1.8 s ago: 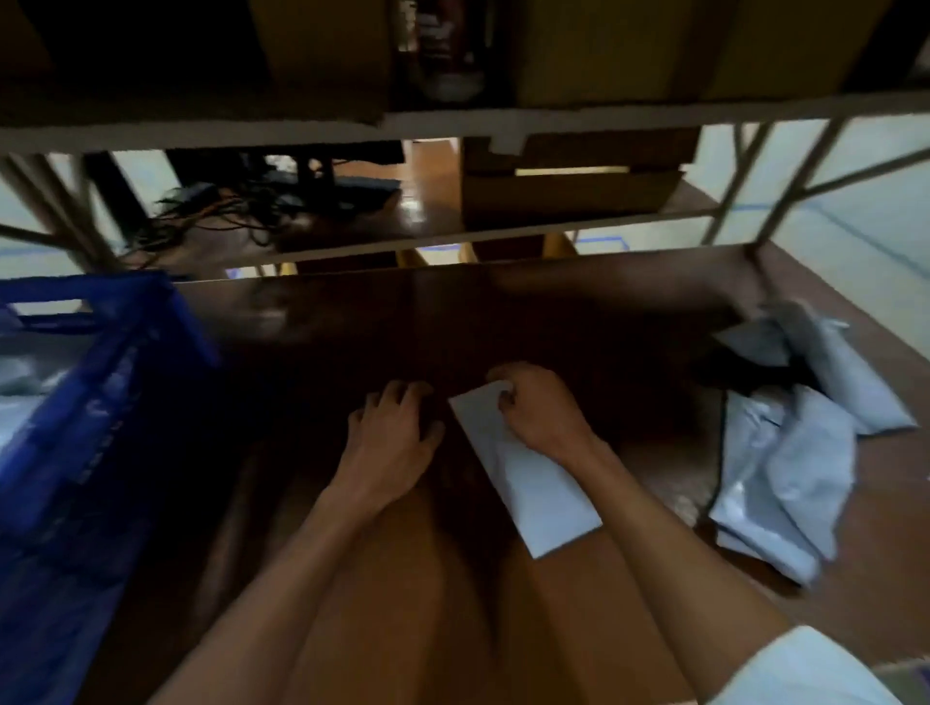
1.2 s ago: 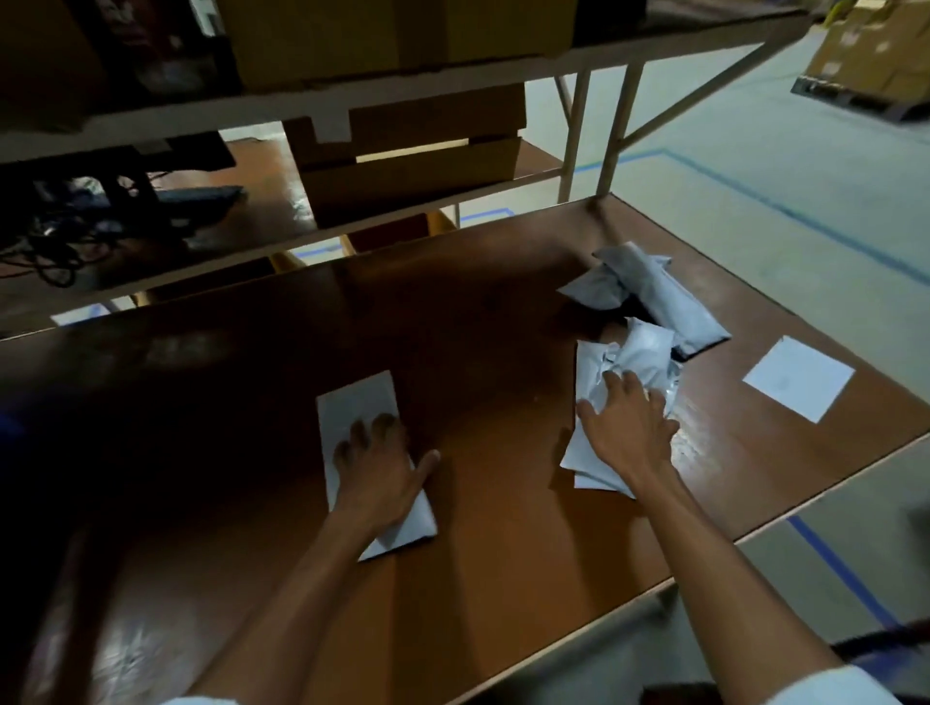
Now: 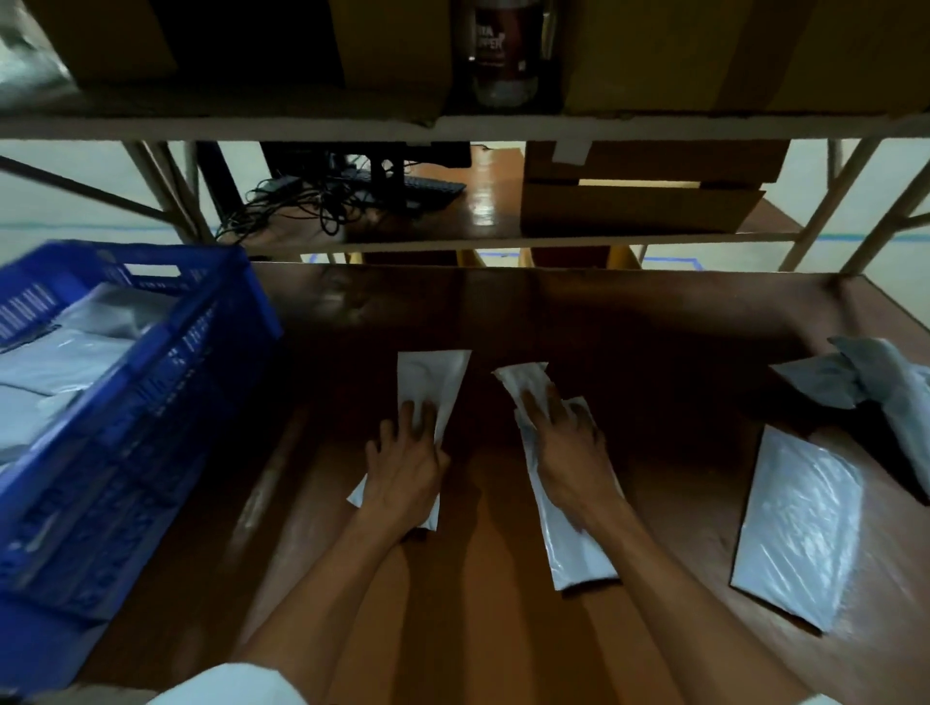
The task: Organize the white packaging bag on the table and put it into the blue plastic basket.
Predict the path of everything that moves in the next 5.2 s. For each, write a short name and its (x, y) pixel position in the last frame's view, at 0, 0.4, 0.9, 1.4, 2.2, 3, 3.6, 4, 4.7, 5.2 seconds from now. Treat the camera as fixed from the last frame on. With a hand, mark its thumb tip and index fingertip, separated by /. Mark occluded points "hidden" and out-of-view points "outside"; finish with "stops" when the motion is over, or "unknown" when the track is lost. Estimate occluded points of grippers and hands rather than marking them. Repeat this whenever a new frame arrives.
white packaging bag: (417, 436) (382, 470) (11, 322) outside outside hidden hidden hidden outside outside
white packaging bag: (561, 472) (557, 466) (228, 302) outside outside hidden hidden hidden outside outside
white packaging bag: (799, 523) (799, 523) (799, 523) hidden hidden (576, 495) (533, 475) (434, 452) (330, 417) outside
white packaging bag: hidden hidden hidden hidden hidden (803, 524) (761, 504) (574, 470) (450, 414) outside
left hand: (440, 453)/(427, 411) (408, 477)/(391, 435) (74, 337)/(26, 282) outside outside (527, 435)/(521, 399) (583, 509)/(565, 439) (479, 477)/(459, 434) (381, 434)/(350, 368) outside
right hand: (539, 444)/(530, 394) (510, 426)/(496, 394) (234, 326)/(195, 279) outside outside (576, 427)/(566, 398) (696, 488)/(717, 461) (544, 475)/(554, 433) (439, 436)/(429, 385) (28, 251)/outside

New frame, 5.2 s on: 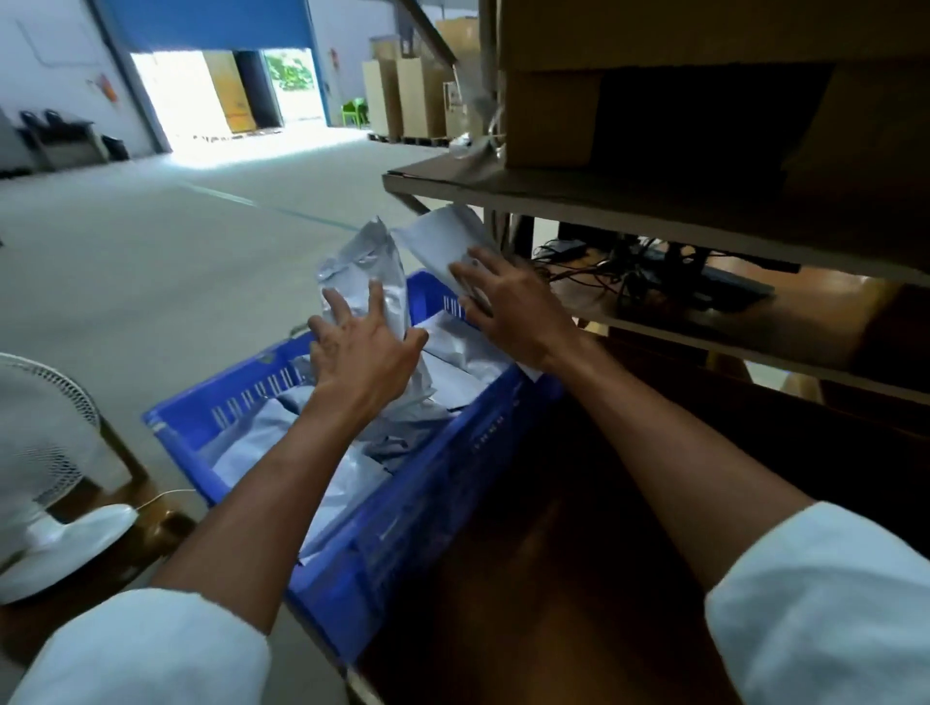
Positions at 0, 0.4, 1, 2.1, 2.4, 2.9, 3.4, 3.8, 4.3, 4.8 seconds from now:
white packaging bag: (372, 320) (370, 361) (380, 398) stops
white packaging bag: (472, 283) (429, 341) (425, 341) (425, 341) (425, 341) (425, 341) (425, 341) (425, 341) hidden hidden
white packaging bag: hidden hidden hidden outside outside outside (532, 390) (288, 400) (300, 458) (302, 469)
white packaging bag: hidden hidden hidden outside outside outside (717, 388) (411, 313) (391, 368) (412, 368)
left hand: (422, 324)/(371, 276) (427, 335)/(382, 346) (530, 339)/(520, 307) outside outside outside (546, 428)/(486, 350) (343, 404)/(260, 363) (348, 415)/(276, 383) (351, 432)/(301, 407)
right hand: (465, 300)/(456, 266) (432, 341)/(436, 330) (570, 337)/(561, 326) outside outside outside (658, 412)/(649, 358) (399, 334)/(382, 304) (354, 363)/(353, 345) (359, 392)/(352, 357)

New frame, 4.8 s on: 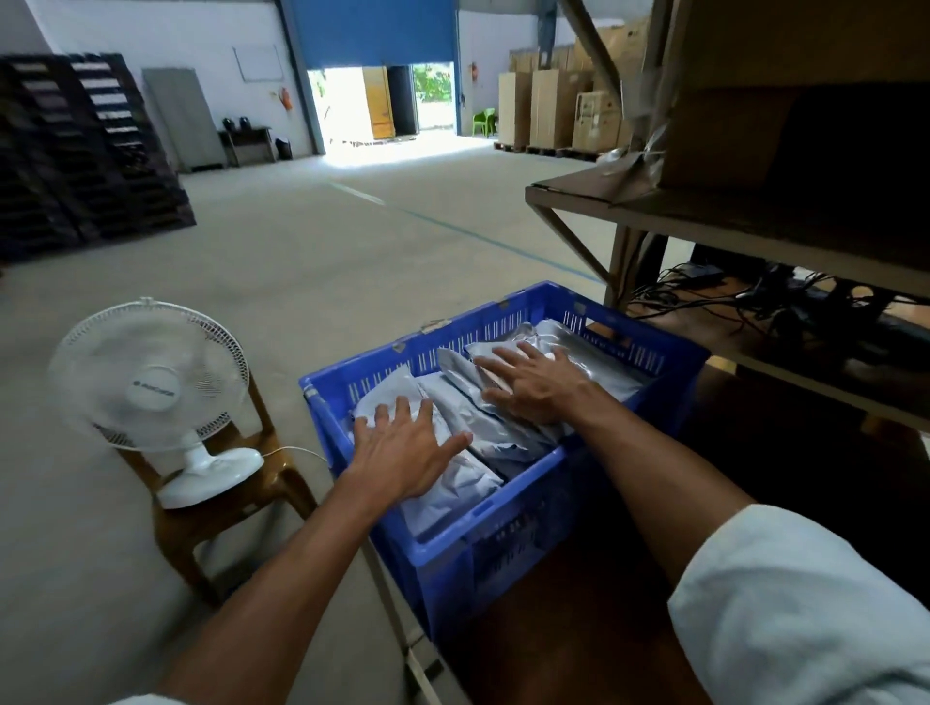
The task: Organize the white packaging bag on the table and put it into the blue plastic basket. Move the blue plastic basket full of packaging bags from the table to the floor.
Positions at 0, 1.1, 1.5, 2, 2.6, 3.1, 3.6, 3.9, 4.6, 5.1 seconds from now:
blue plastic basket: (501, 443) (432, 428) (439, 431) (456, 433) (458, 457) outside hidden hidden hidden hidden
left hand: (470, 430)/(425, 397) (387, 367)/(394, 324) (388, 383)/(407, 331) (408, 367)/(428, 310) (404, 369)/(444, 328) (469, 515)/(547, 458) unknown
right hand: (480, 392)/(476, 358) (498, 443)/(550, 409) (480, 479)/(565, 456) (524, 468)/(593, 421) (538, 511)/(604, 450) outside unknown

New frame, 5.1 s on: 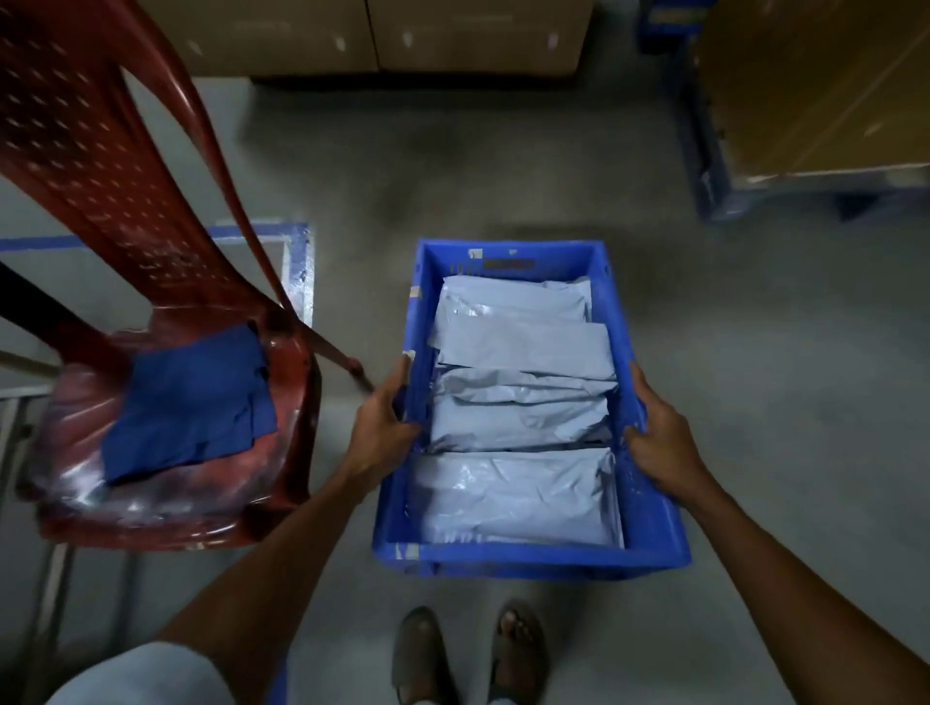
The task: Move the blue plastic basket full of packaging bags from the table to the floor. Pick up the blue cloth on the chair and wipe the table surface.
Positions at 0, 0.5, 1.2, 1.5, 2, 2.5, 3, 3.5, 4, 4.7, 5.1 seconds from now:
blue plastic basket: (523, 411) (511, 403) (506, 425) (503, 423) (503, 423) (503, 423) (503, 423) (503, 423) (503, 423) hidden hidden
blue cloth: (192, 403) (192, 403) (192, 403) (192, 403) (192, 403) (229, 393) (127, 451) outside hidden hidden hidden
left hand: (409, 436)/(407, 361) (435, 430)/(427, 380) (440, 462)/(437, 412) (420, 475)/(432, 440) (144, 493)/(156, 451) (163, 453)/(160, 410) (48, 496)/(52, 466) unknown
right hand: (636, 432)/(636, 363) (581, 420)/(581, 375) (572, 459)/(571, 412) (549, 473)/(539, 439) (236, 468)/(218, 443) (187, 444)/(186, 398) (153, 478)/(128, 429) unknown

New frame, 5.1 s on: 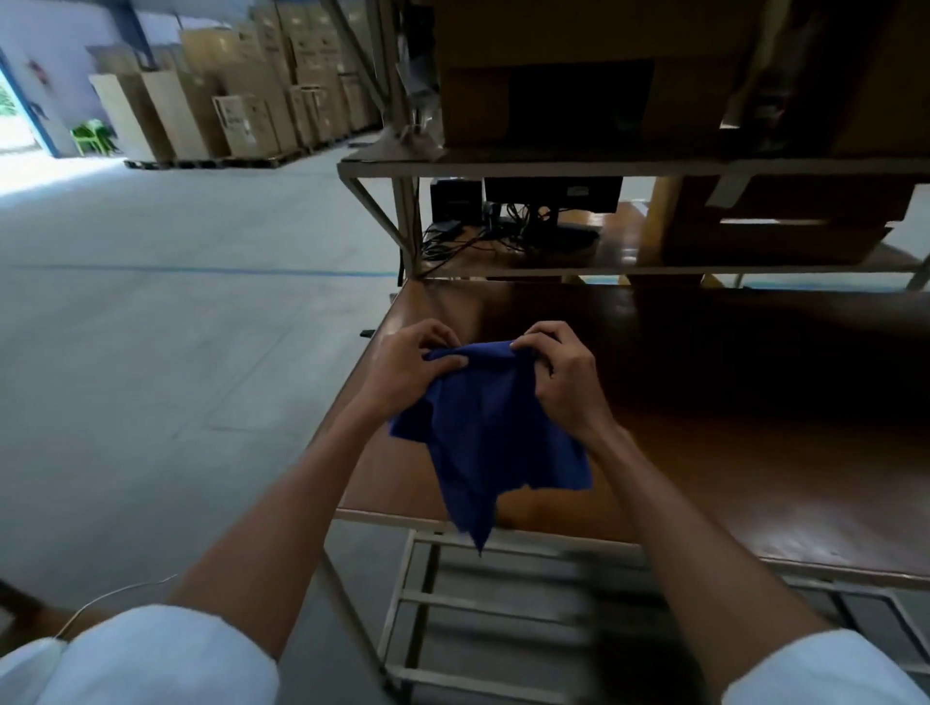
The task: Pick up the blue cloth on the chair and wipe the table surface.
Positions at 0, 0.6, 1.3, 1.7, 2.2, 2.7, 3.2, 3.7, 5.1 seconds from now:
blue cloth: (490, 429) (474, 415) (457, 365) (447, 338) (437, 309) (434, 297) (439, 307) (444, 306) (460, 362)
left hand: (463, 363)/(455, 350) (454, 404)/(439, 382) (408, 369)/(386, 355) (410, 365)/(390, 347) (412, 363)/(395, 343) (412, 360)/(393, 342) (412, 361)/(392, 345) (419, 328)/(399, 314) (427, 383)/(397, 367)
right hand: (543, 354)/(520, 343) (462, 401)/(465, 380) (438, 356)/(430, 339) (434, 332)/(426, 319) (412, 304)/(413, 291) (408, 288)/(411, 282) (410, 306)/(409, 295) (418, 302)/(414, 292) (447, 355)/(433, 341)

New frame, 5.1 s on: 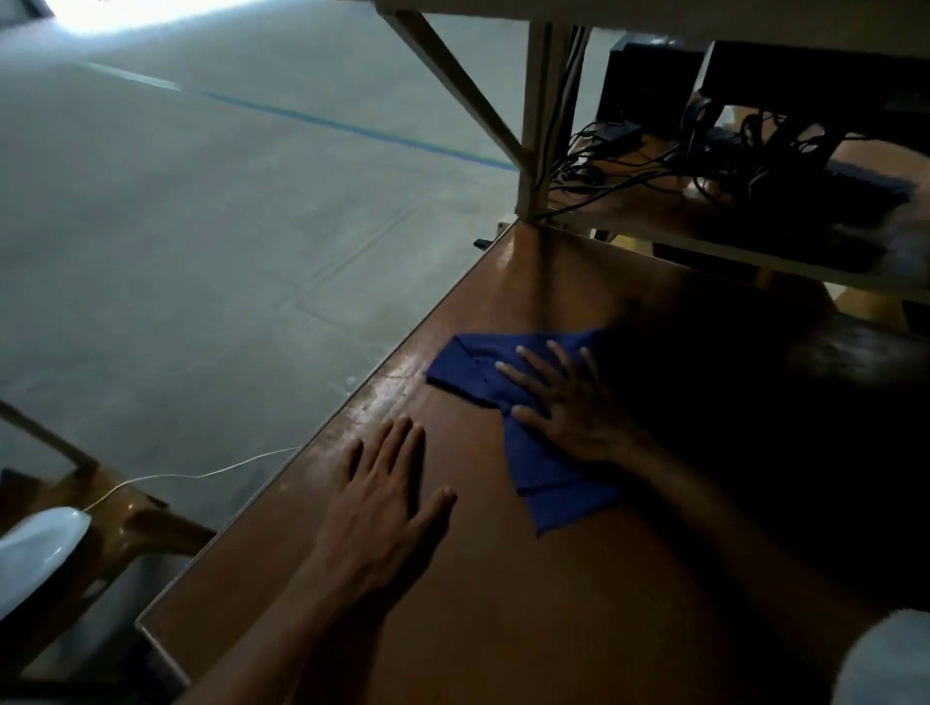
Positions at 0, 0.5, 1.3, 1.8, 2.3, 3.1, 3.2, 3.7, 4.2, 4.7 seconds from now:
blue cloth: (541, 414) (516, 341) (454, 429) (336, 546) (462, 660) outside outside (683, 684) (594, 525) (709, 430)
left hand: (450, 480)/(420, 416) (445, 488)/(411, 420) (302, 584)/(258, 520) (177, 664)/(155, 593) (261, 634)/(246, 569) (259, 641)/(253, 581) (276, 657)/(266, 584) (472, 668)/(436, 573) (506, 671)/(456, 569) (637, 536)/(587, 463)
right hand: (518, 407)/(507, 365) (479, 335)/(481, 298) (386, 422)/(403, 373) (244, 553)/(248, 489) (378, 650)/(387, 566) outside outside/(450, 682) (608, 639)/(621, 558) (572, 502)/(556, 451) (696, 419)/(697, 379)

